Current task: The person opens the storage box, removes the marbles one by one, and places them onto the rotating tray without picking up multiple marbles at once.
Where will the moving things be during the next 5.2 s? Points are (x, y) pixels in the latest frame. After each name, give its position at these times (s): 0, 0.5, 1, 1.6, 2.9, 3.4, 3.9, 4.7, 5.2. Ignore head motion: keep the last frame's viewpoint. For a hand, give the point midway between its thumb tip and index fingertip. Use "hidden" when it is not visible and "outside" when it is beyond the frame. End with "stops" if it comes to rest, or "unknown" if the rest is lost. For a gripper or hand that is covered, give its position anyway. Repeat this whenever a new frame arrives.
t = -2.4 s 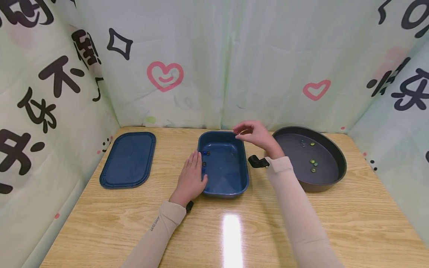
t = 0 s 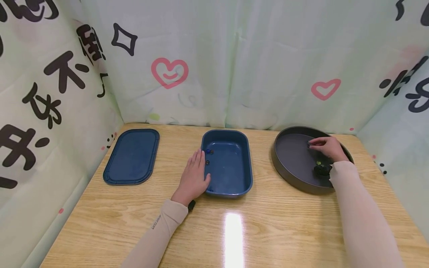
clear glass marble: (310, 147) (309, 148) (309, 149) (314, 144) (296, 137) (276, 132) (254, 132) (221, 141) (221, 155)
right hand: (312, 145) (312, 148) (313, 150) (317, 144) (299, 137) (279, 132) (259, 131) (228, 140) (227, 155)

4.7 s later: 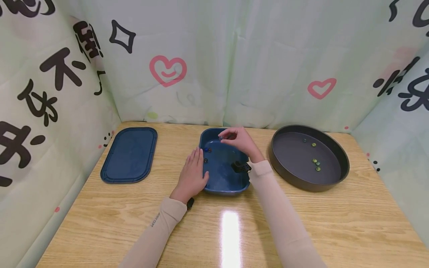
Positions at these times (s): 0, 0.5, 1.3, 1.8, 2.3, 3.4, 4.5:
clear glass marble: (220, 138) (219, 153) (222, 157) (210, 160) (210, 160) hidden hidden
right hand: (226, 138) (225, 153) (229, 158) (227, 154) (236, 141) (298, 133) (317, 154)

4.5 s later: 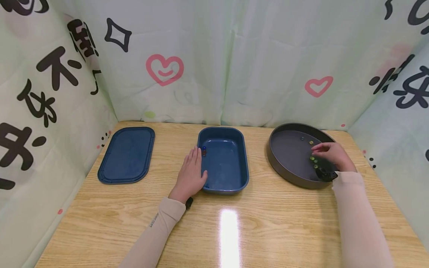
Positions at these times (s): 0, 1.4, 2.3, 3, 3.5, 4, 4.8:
yellow-green glass marble: (312, 158) (308, 149) (287, 134) (257, 131) (238, 132) (220, 138) (218, 155)
right hand: (315, 152) (310, 148) (289, 135) (261, 132) (243, 133) (226, 138) (224, 155)

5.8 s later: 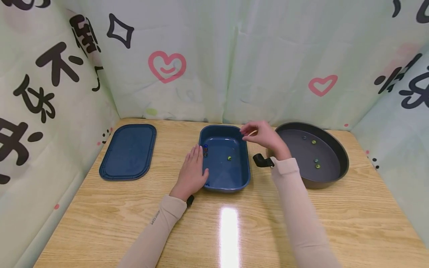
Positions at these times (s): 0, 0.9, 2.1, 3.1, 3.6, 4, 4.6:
teal glass marble: (316, 161) (316, 161) (316, 161) (314, 159) (310, 150) (302, 142) (276, 133)
right hand: (247, 136) (309, 133) (320, 157) (317, 158) (313, 151) (306, 144) (280, 134)

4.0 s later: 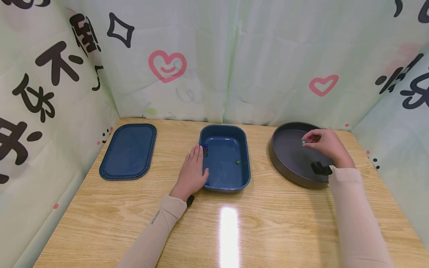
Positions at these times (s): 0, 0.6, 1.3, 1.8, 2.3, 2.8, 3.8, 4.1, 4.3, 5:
teal glass marble: (303, 142) (277, 133) (236, 134) (220, 144) (219, 156) (222, 160) (237, 167) stops
right hand: (307, 144) (281, 134) (241, 135) (225, 144) (224, 156) (227, 159) (244, 143) (260, 136) (272, 132) (308, 137)

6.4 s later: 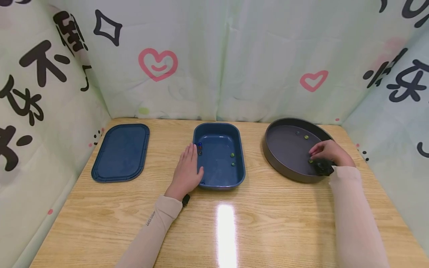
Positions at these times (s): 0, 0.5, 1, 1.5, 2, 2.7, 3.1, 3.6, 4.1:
yellow glass marble: (311, 161) (310, 160) (306, 157) (304, 150) (303, 144) (287, 124) (266, 120) (232, 125) (216, 134)
right hand: (313, 156) (312, 159) (310, 157) (308, 151) (306, 144) (290, 126) (270, 121) (238, 126) (222, 134)

